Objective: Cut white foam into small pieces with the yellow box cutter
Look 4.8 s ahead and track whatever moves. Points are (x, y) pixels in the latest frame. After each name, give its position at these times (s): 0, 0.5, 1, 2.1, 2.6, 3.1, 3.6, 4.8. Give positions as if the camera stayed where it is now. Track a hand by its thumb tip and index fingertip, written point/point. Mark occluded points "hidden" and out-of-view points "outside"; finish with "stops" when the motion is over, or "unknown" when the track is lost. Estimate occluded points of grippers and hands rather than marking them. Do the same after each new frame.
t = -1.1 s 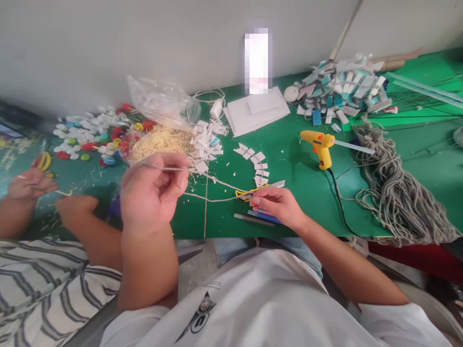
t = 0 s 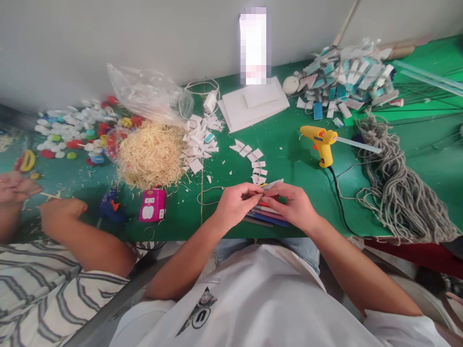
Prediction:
grey yarn strand: (210, 196) (209, 193) (209, 193) (211, 196) (284, 185) (291, 189) hidden (292, 193)
left hand: (261, 196)/(264, 194) (260, 187)/(258, 177) (260, 192)/(263, 194) (250, 193)/(254, 185) (221, 192)/(221, 191) (241, 182)/(238, 185) (281, 184)/(284, 185) (251, 197)/(249, 193)
right hand: (261, 198)/(260, 203) (265, 191)/(255, 188) (264, 195)/(257, 187) (271, 188)/(275, 191) (345, 170)/(346, 179) (330, 192)/(332, 192) (300, 192)/(280, 179) (314, 166)/(309, 179)

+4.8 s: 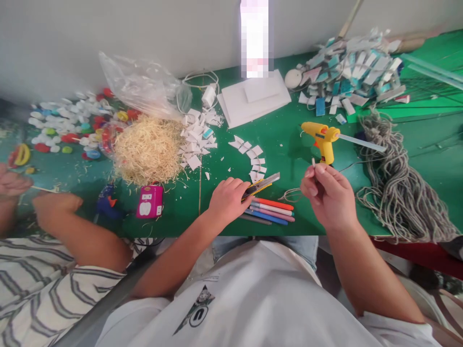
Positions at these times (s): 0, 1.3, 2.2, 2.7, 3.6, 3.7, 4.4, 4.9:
yellow box cutter: (256, 187) (255, 190) (251, 188) (251, 189) (215, 165) (214, 165) (208, 167) (208, 167)
grey yarn strand: (292, 192) (286, 191) (278, 183) (279, 185) (293, 192) (289, 192) (272, 186) (265, 170)
left hand: (249, 194)/(248, 190) (239, 197)/(246, 193) (252, 193)/(249, 176) (256, 193)/(244, 185) (217, 168)/(212, 163) (219, 167)/(216, 162) (266, 182)/(260, 188) (153, 141)/(148, 148)
right hand: (315, 165)/(309, 178) (289, 179)/(284, 183) (274, 183)/(272, 188) (273, 186)/(280, 199) (307, 173)/(304, 188) (302, 177)/(298, 190) (278, 181)/(274, 191) (348, 172)/(338, 183)

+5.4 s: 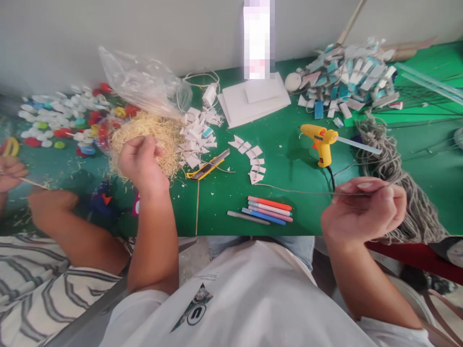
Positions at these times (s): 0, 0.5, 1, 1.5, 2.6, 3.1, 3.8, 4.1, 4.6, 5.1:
grey yarn strand: (298, 191) (265, 188) (230, 185) hidden (207, 162) (211, 160) (212, 158) (212, 158) (214, 160) (215, 161)
left hand: (151, 139)/(148, 139) (272, 189)/(268, 190) (195, 163)/(191, 164) (122, 138)/(136, 142) (261, 162)/(256, 171) (265, 169)/(263, 171) (263, 165)/(256, 170) (260, 162)/(255, 167) (260, 171)/(259, 172) (260, 171)/(256, 173)
right hand: (388, 189)/(368, 195) (267, 193)/(263, 197) (260, 202)/(257, 205) (261, 186)/(257, 181) (261, 164)/(249, 164) (262, 165)/(257, 158) (260, 165)/(250, 154) (258, 165)/(251, 158) (262, 167)/(249, 160) (260, 170)/(247, 159)

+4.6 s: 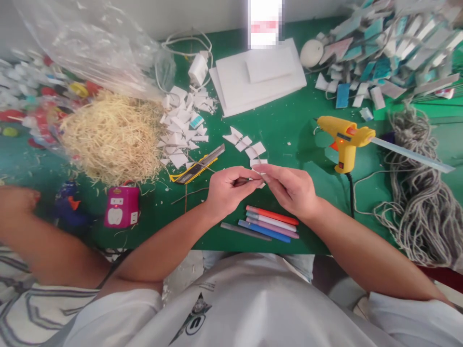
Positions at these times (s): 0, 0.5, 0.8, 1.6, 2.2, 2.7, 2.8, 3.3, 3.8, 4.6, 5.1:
grey yarn strand: (201, 166) (203, 167) (204, 168) (204, 171) (195, 172) (194, 172) (194, 171) (195, 173) stops
segmented white foam fish: (256, 154) (256, 154) (256, 154) (256, 154) (256, 154) (260, 154) (265, 155) (259, 162) stops
left hand: (263, 181)/(261, 182) (262, 181)/(257, 182) (260, 182)/(254, 183) (257, 184)/(253, 184) (249, 175)/(244, 175) (250, 175)/(245, 174) (248, 173)/(243, 173) (250, 177)/(247, 178) (253, 179)/(250, 179) stops
right hand: (266, 178)/(249, 170) (263, 181)/(247, 169) (263, 181)/(244, 173) (261, 183)/(252, 174) (259, 187)/(239, 185) (264, 185)/(242, 178) (263, 185)/(243, 177) (257, 180)/(249, 173) stops

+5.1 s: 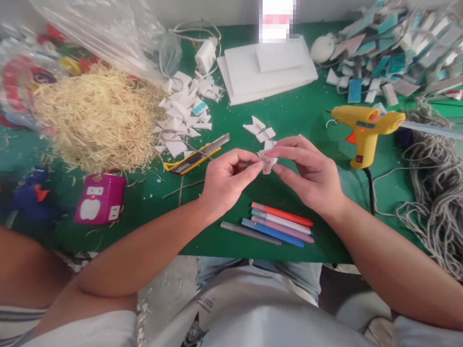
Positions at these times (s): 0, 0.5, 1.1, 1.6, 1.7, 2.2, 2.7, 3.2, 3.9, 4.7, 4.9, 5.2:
left hand: (271, 163)/(262, 167) (275, 161)/(262, 168) (272, 167)/(262, 169) (268, 159)/(259, 163) (272, 162)/(262, 164) (275, 170)/(266, 170) (271, 176)/(271, 175) (277, 169)/(265, 169) (271, 175)/(268, 169) (275, 172)/(267, 171) (278, 172)/(267, 172) (272, 176)/(272, 167)
right hand: (272, 169)/(263, 156) (269, 170)/(257, 161) (269, 171)/(257, 162) (270, 173)/(257, 162) (267, 174)/(257, 156) (273, 169)/(260, 164) (274, 170)/(267, 163) (274, 169)/(262, 166) (278, 169)/(264, 172) (274, 173)/(261, 156) (276, 173)/(259, 170) (277, 172)/(258, 168)

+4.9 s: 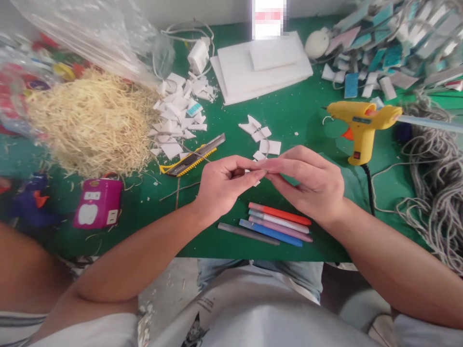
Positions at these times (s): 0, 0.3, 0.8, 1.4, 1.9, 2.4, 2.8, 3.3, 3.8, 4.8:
grey yarn strand: (195, 155) (196, 156) (185, 150) (183, 150) (186, 153) (186, 154) (188, 155) (191, 154) (194, 155) (197, 155)
segmented white foam fish: (267, 147) (267, 148) (257, 147) (260, 153) (257, 151) (257, 152) (256, 153) (258, 152) stops
left hand: (272, 172)/(262, 172) (266, 176)/(267, 167) (253, 156)/(246, 161) (247, 155)/(242, 159) (253, 161)/(252, 165) (256, 160)/(252, 165) (260, 161)/(252, 167) (255, 163)/(253, 167) (259, 168)/(257, 170) (260, 174)/(261, 175)
right hand: (270, 173)/(252, 171) (271, 172)/(251, 168) (262, 185)/(238, 175) (258, 178)/(246, 157) (264, 169)/(256, 146) (262, 170)/(256, 152) (259, 174)/(252, 157) (254, 179)/(250, 159) (270, 167)/(248, 161) (273, 171)/(248, 156)

